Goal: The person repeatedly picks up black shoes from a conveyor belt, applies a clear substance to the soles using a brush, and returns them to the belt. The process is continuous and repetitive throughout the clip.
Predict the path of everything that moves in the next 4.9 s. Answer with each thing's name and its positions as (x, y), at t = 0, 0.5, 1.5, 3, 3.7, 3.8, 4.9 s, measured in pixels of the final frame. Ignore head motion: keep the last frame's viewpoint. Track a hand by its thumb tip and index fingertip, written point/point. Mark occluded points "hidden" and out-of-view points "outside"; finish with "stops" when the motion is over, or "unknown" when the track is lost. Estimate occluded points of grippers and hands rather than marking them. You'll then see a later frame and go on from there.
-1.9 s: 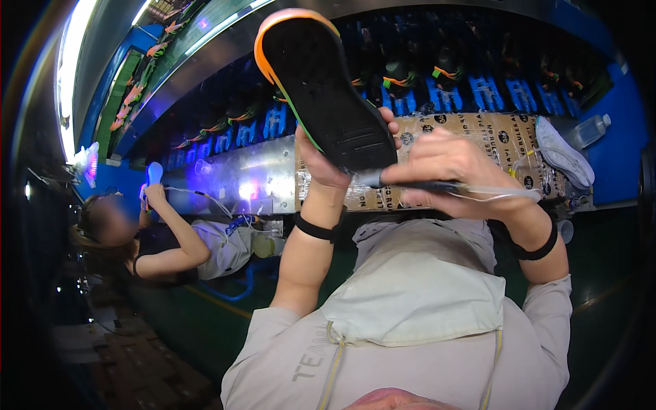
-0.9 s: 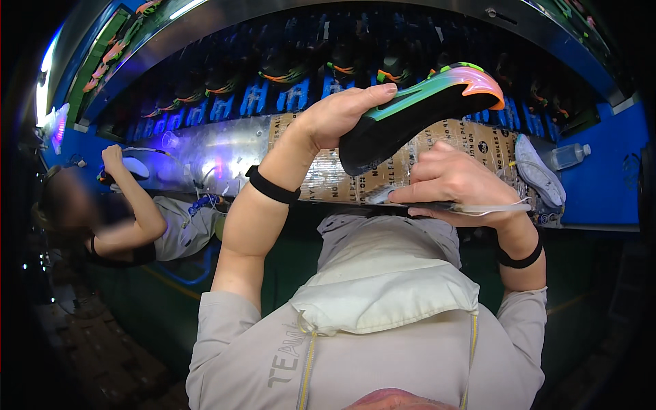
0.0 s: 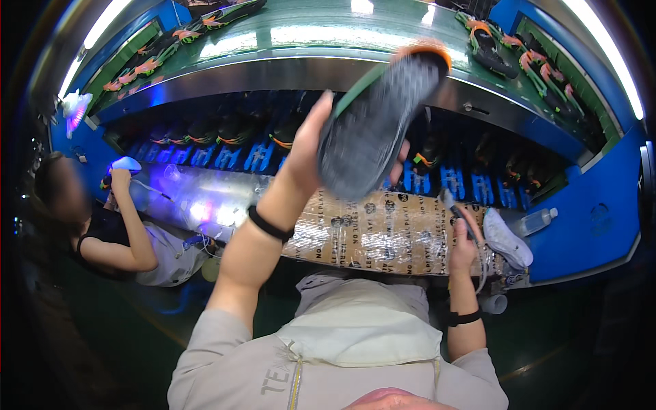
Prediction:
glue brush with clear tube: (457, 212) (427, 233) (423, 245) (400, 210) (380, 209) (379, 213) (367, 240)
black shoe sole with orange and green trim: (381, 121) (404, 32) (442, 47) (442, 47) hidden hidden hidden
black shoe sole with orange and green trim: hidden (132, 67) (147, 62) (346, 220) (365, 230) (363, 228) (353, 208)
left hand: (324, 94)/(398, 114) (421, 52)/(382, 16) (154, 67)/(146, 64) (319, 201)/(355, 196) (336, 203)/(369, 199) (335, 202)/(368, 198) (309, 181)/(354, 178)
right hand: (458, 219)/(459, 208) (421, 234)/(423, 224) (420, 246)/(421, 237) (395, 210)/(391, 201) (372, 212)/(371, 202) (371, 216)/(370, 205) (356, 246)/(348, 233)

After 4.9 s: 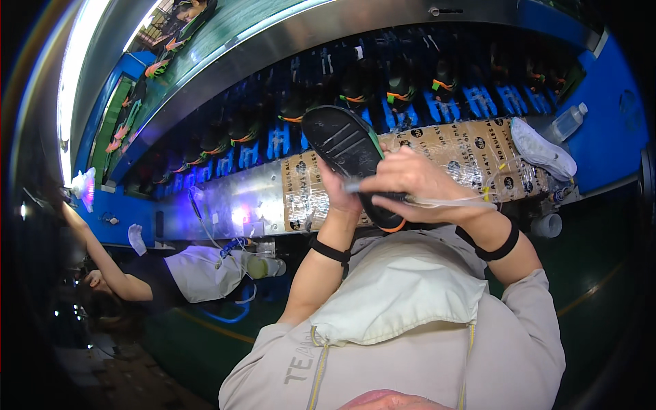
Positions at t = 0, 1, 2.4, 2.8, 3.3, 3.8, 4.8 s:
glue brush with clear tube: (387, 192) (388, 174) (435, 143) (407, 147) (386, 131) (388, 182) (358, 179)
black shoe sole with orange and green trim: (356, 164) (305, 118) (332, 172) (364, 182) (374, 172) (366, 164) (348, 160)
left hand: (315, 149)/(359, 129) (243, 121)/(330, 81) (275, 163)/(320, 152) (342, 185)/(376, 178) (352, 176)/(387, 163) (344, 173)/(373, 156) (326, 175)/(360, 151)
right hand: (378, 202)/(365, 190) (380, 188)/(367, 169) (432, 146)/(425, 135) (399, 151)/(393, 145) (375, 133)/(374, 124) (376, 187)/(374, 180) (358, 192)/(344, 179)

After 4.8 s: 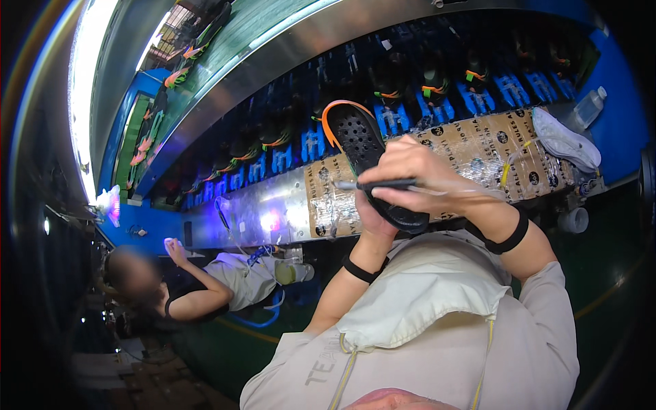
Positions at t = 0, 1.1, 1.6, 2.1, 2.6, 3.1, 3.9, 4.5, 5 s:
glue brush with clear tube: (381, 184) (401, 224) (418, 224) (429, 221) (415, 207) (412, 201) (406, 164) (433, 158) (450, 161)
black shoe sole with orange and green trim: (371, 164) (326, 143) (346, 118) (420, 119) (418, 119) (389, 118) (387, 164) (375, 154) (368, 162)
left hand: (350, 180)/(383, 154) (295, 161)/(343, 125) (297, 136)/(362, 112) (357, 111)/(388, 110) (356, 117)/(386, 116) (339, 119)/(391, 117) (352, 167)/(394, 160) (364, 178)/(372, 154) (346, 176)/(364, 162)
right hand: (382, 198)/(367, 185) (399, 231)/(377, 219) (417, 229)/(392, 215) (425, 226)/(399, 218) (418, 215)/(393, 203) (403, 224)/(390, 207) (406, 174)/(391, 160) (425, 162)/(421, 155) (443, 165)/(439, 155)

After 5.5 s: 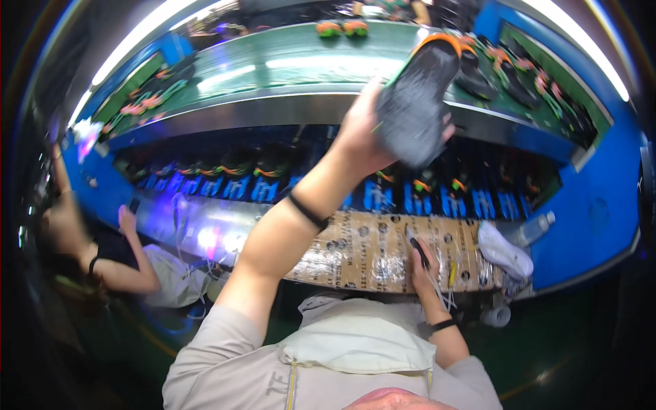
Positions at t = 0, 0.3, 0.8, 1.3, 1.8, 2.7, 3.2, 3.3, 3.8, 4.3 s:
glue brush with clear tube: (419, 251) (420, 248) (423, 252) (427, 256) (424, 250) (398, 235) (385, 226) (383, 224) (374, 261) (364, 236)
black shoe sole with orange and green trim: (418, 100) (432, 67) (432, 67) (432, 67) (432, 67) (432, 67) (432, 67) (432, 67) hidden hidden
black shoe sole with orange and green trim: hidden (171, 73) (171, 73) (171, 73) (163, 77) (350, 243) (363, 253) (362, 254) (350, 237) (355, 250)
left hand: (374, 83)/(432, 96) (385, 71)/(393, 78) (175, 97)/(168, 91) (165, 98)/(165, 97) (180, 84)/(172, 91) (317, 224)/(358, 221) (334, 231)/(371, 231) (334, 231)/(372, 231) (324, 219)/(361, 217) (327, 229)/(360, 224)
right hand: (415, 252)/(418, 241) (417, 250)/(420, 239) (422, 255)/(425, 244) (426, 255)/(429, 248) (423, 254)/(427, 243) (394, 235)/(393, 227) (378, 226)/(377, 219) (377, 226)/(376, 218) (370, 266)/(368, 254) (362, 237)/(358, 226)

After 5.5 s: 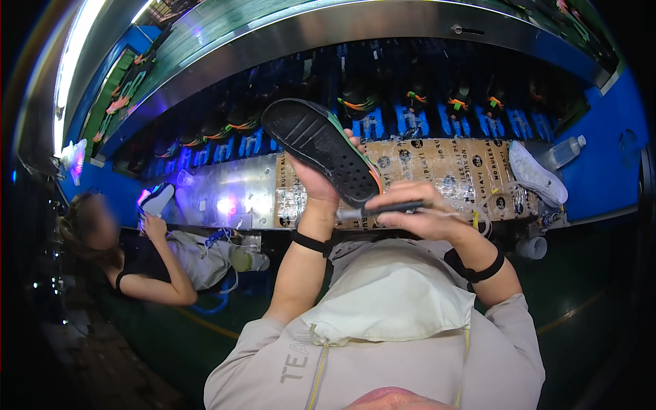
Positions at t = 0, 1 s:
black shoe sole with orange and green trim: (323, 151) (396, 143)
left hand: (281, 144)/(337, 122) (400, 98)/(408, 134)

